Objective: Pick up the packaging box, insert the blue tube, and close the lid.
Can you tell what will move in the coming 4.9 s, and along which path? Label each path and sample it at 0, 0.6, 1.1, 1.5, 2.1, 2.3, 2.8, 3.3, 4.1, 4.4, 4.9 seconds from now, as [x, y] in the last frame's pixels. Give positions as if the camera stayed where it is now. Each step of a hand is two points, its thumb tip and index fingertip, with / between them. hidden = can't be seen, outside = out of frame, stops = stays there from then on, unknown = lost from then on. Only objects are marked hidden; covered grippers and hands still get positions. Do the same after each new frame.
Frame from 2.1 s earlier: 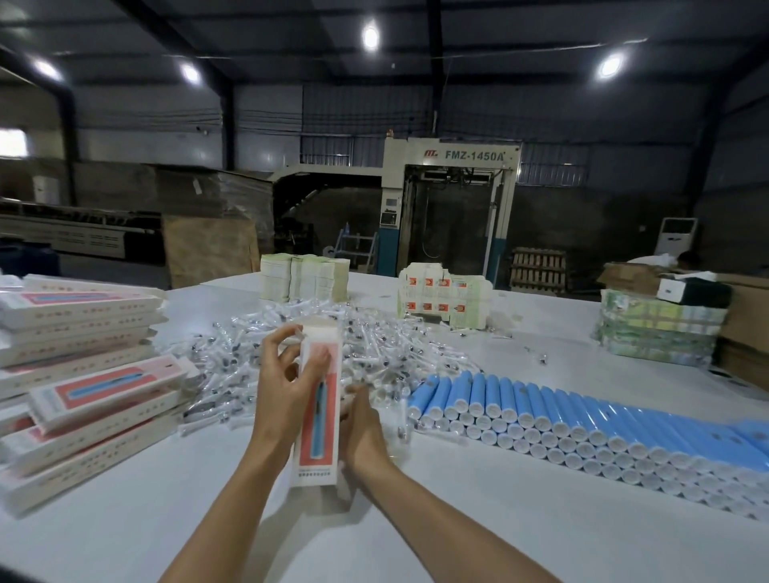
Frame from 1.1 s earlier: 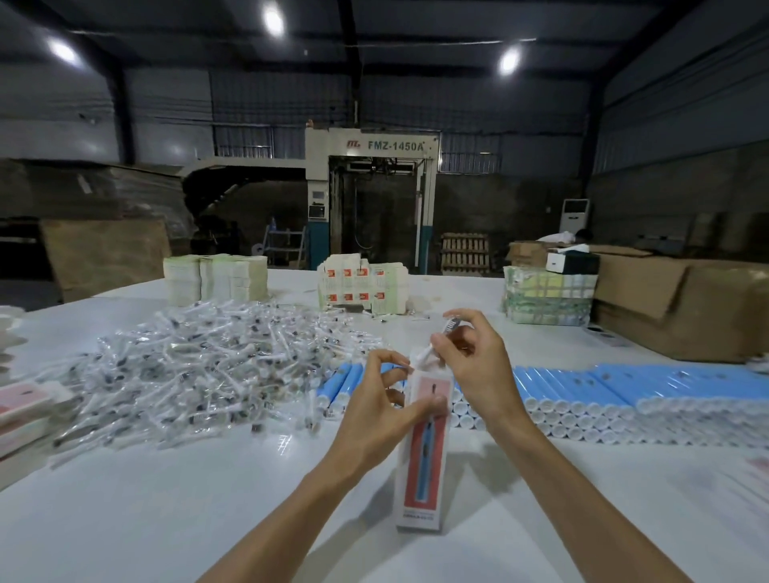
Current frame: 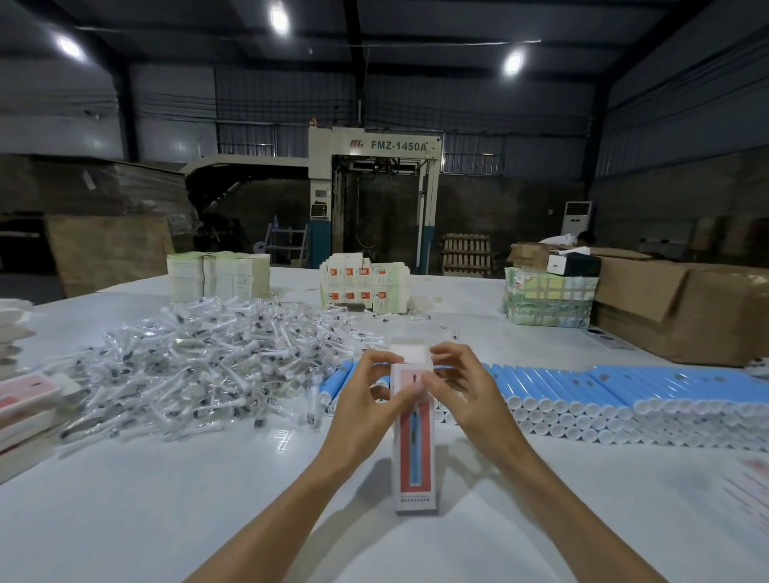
pink and white toothbrush box: [413, 435] [423, 446] [418, 458] [419, 458] [410, 463] [412, 460] [411, 419] [594, 417] outside outside hidden
left hand: [421, 378]/[398, 362] [417, 384]/[410, 367] [429, 395]/[419, 373] [430, 397]/[407, 354] [423, 391]/[415, 364] [418, 387]/[409, 369] [391, 380]/[376, 369] [424, 426]/[427, 409] [411, 427]/[428, 411] [412, 418]/[427, 407] [186, 407]/[188, 388]
right hand: [426, 372]/[431, 353] [430, 374]/[424, 364] [438, 355]/[421, 358] [435, 375]/[424, 372] [439, 380]/[427, 380] [429, 385]/[420, 378] [385, 412]/[419, 384] [574, 418]/[578, 389] outside [564, 400]/[555, 395] [399, 427]/[388, 429]

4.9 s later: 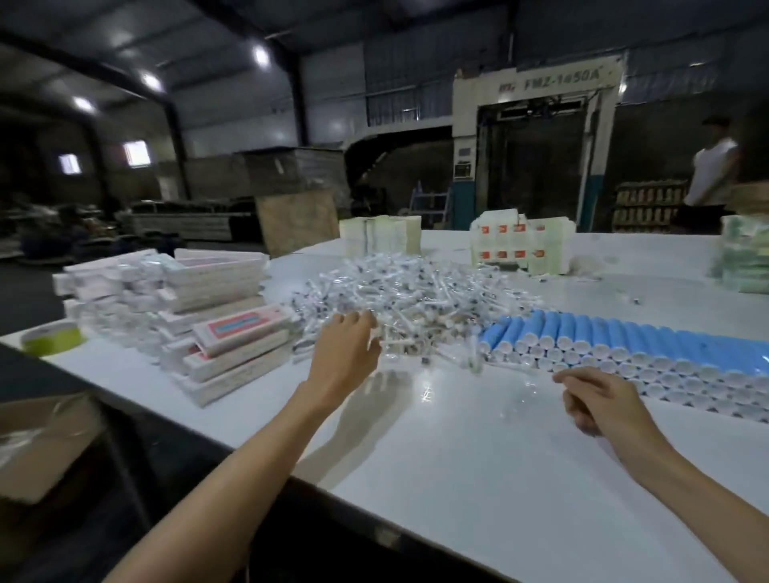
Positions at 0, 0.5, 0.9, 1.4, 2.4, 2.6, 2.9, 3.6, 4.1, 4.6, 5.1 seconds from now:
pink and white toothbrush box: [240, 328] [251, 323] [380, 309] [544, 356] [557, 372] [565, 379] [572, 389] [573, 398] [559, 408] [538, 382] [401, 317]
blue tube (toothbrush handle): hidden hidden hidden hidden [704, 318] [664, 251] [599, 248] [612, 275] [592, 303] hidden hidden
left hand: [374, 337]/[373, 323] [279, 324]/[247, 314] [411, 301]/[381, 280] [548, 329]/[542, 326] [579, 355]/[544, 291] [584, 360]/[544, 304] [588, 375]/[557, 305] [594, 381]/[566, 327] [579, 390]/[561, 337] [557, 368]/[515, 308] [401, 300]/[365, 287]
right hand: [567, 384]/[555, 384] [559, 384]/[547, 383] [563, 383]/[550, 383] [683, 331]/[676, 333] [699, 320]/[692, 331] [639, 263]/[625, 269] [570, 259]/[574, 260] [597, 299]/[592, 311] [572, 321]/[583, 284] [551, 306]/[544, 306] [450, 337]/[449, 342]

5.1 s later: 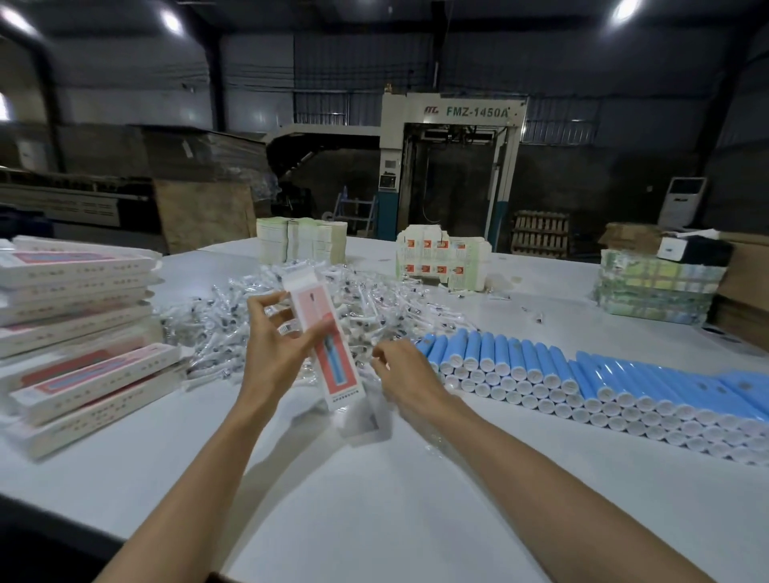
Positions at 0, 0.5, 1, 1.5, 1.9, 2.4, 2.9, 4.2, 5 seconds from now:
pink and white toothbrush box: [328, 343] [352, 372] [491, 407] [511, 422] [504, 417] [506, 421] [509, 424] [525, 448] [516, 452]
wrapped white brush head: hidden [394, 338] [528, 283] [525, 318] [516, 321] hidden hidden hidden hidden
left hand: [327, 319]/[285, 302] [362, 344]/[323, 315] [515, 386]/[477, 333] [539, 397]/[491, 338] [530, 394]/[481, 328] [527, 388]/[496, 332] [527, 384]/[492, 336] [541, 384]/[517, 356] [541, 385]/[526, 358]
right hand: [378, 358]/[377, 364] [392, 342]/[392, 336] [525, 275]/[554, 252] [516, 318]/[524, 302] [511, 321]/[525, 308] [518, 343]/[516, 354] [528, 365]/[526, 343] [551, 351]/[533, 358] [557, 368]/[539, 368]

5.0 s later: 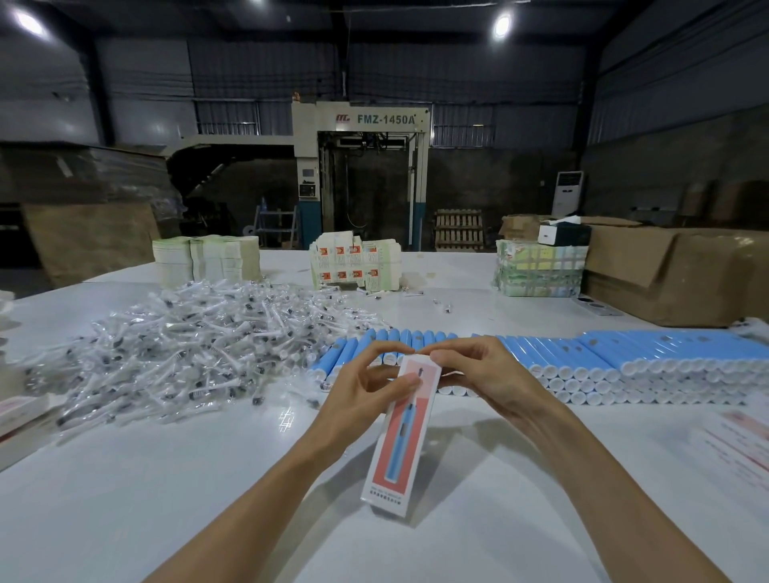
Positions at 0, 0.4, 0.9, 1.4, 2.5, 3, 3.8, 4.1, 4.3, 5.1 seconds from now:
pink and white toothbrush box: [402, 435] [406, 427] [456, 386] outside hidden hidden hidden hidden hidden hidden
pink and white toothbrush box: [20, 414] [20, 414] [20, 414] [20, 414] [20, 414] outside [169, 396] [342, 369] [370, 381] [307, 387]
left hand: [415, 370]/[406, 348] [407, 364]/[393, 346] [402, 372]/[386, 356] [417, 407]/[424, 383] [245, 378]/[245, 360] outside [208, 358]/[171, 329] [364, 340]/[331, 336] [378, 348]/[360, 342] [372, 358]/[355, 317]
right hand: [432, 353]/[418, 355] [416, 359]/[408, 342] [452, 400]/[458, 358] outside [390, 412]/[378, 415] [394, 413]/[381, 411] [395, 409]/[384, 411] [430, 370]/[422, 370] [470, 337]/[465, 338] [457, 326]/[458, 329]

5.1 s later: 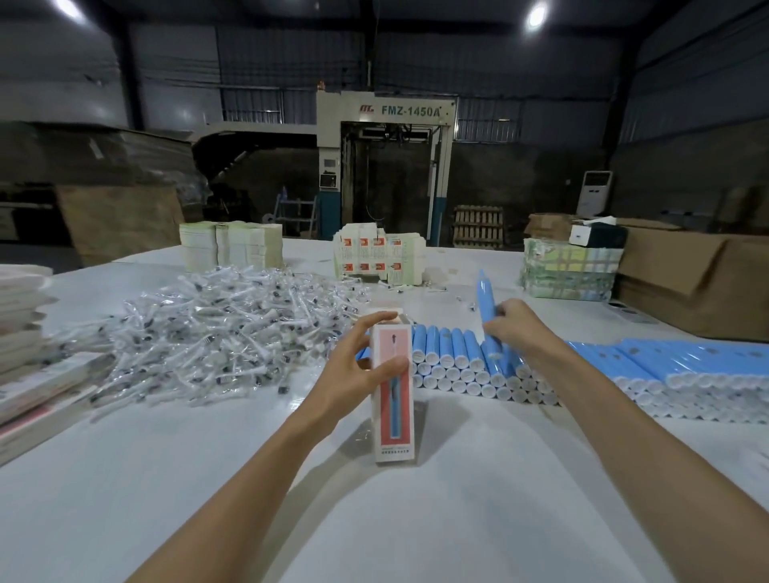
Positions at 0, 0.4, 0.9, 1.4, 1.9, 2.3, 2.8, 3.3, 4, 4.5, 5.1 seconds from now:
pink and white toothbrush box: [393, 392] [409, 410] [408, 411] [406, 411] [301, 365] [183, 379] [236, 391] [414, 391] [425, 393] [419, 392] [421, 406]
blue tube (toothbrush handle): [488, 313] [445, 271] [444, 287] [422, 316] hidden hidden hidden hidden hidden hidden hidden
wrapped white brush head: hidden hidden hidden hidden hidden hidden [306, 327] [438, 268] [416, 317] hidden hidden
left hand: [406, 355]/[390, 311] [427, 374]/[391, 331] [430, 374]/[391, 328] [425, 374]/[390, 329] [317, 327]/[287, 286] [199, 339]/[151, 310] [255, 351]/[217, 319] [433, 361]/[401, 318] [439, 359]/[399, 315] [428, 353]/[397, 314] [425, 347]/[413, 322]
right hand: [492, 326]/[492, 329] [426, 272]/[430, 271] [427, 304]/[430, 298] [413, 321]/[406, 294] [370, 337]/[361, 334] [243, 376]/[238, 368] [301, 334]/[303, 328] [439, 256]/[450, 235] [410, 310]/[414, 311] [445, 321]/[447, 304] [430, 351]/[427, 335]

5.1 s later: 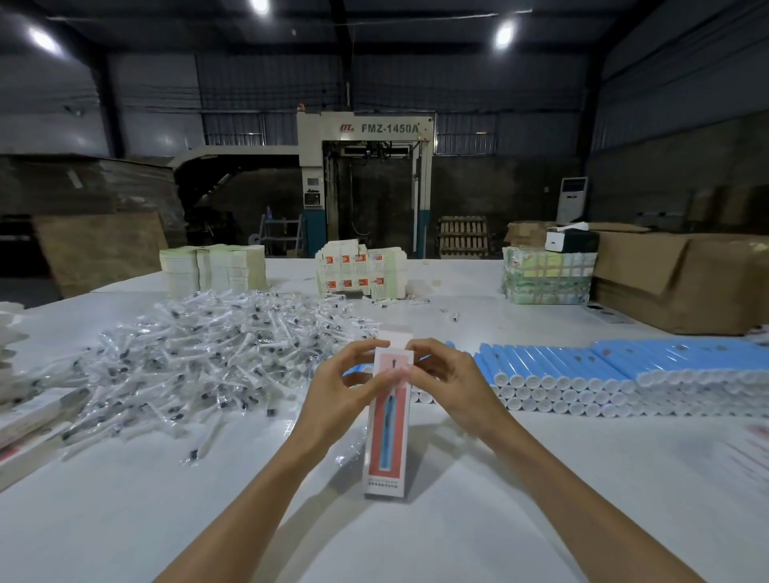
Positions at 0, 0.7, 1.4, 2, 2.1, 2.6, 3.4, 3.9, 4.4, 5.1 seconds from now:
pink and white toothbrush box: [389, 422] [393, 429] [390, 428] [392, 407] [384, 391] [605, 379] outside hidden hidden hidden
pink and white toothbrush box: [36, 414] [36, 414] [36, 414] [36, 414] [36, 414] [36, 414] [36, 414] [36, 414] outside [271, 375]
left hand: [396, 362]/[385, 338] [401, 371]/[393, 346] [397, 369]/[392, 340] [378, 362]/[360, 349] [374, 363]/[354, 350] [401, 411]/[411, 389] [390, 415]/[410, 404] [368, 391]/[377, 383] [34, 417]/outside [274, 316]/[274, 330]
right hand: [403, 365]/[400, 349] [405, 331]/[394, 345] [407, 354]/[395, 347] [367, 390]/[395, 353] [360, 418]/[384, 367] [611, 399]/[614, 365] outside [410, 400]/[402, 409] [398, 415]/[388, 424] [403, 412]/[393, 420]

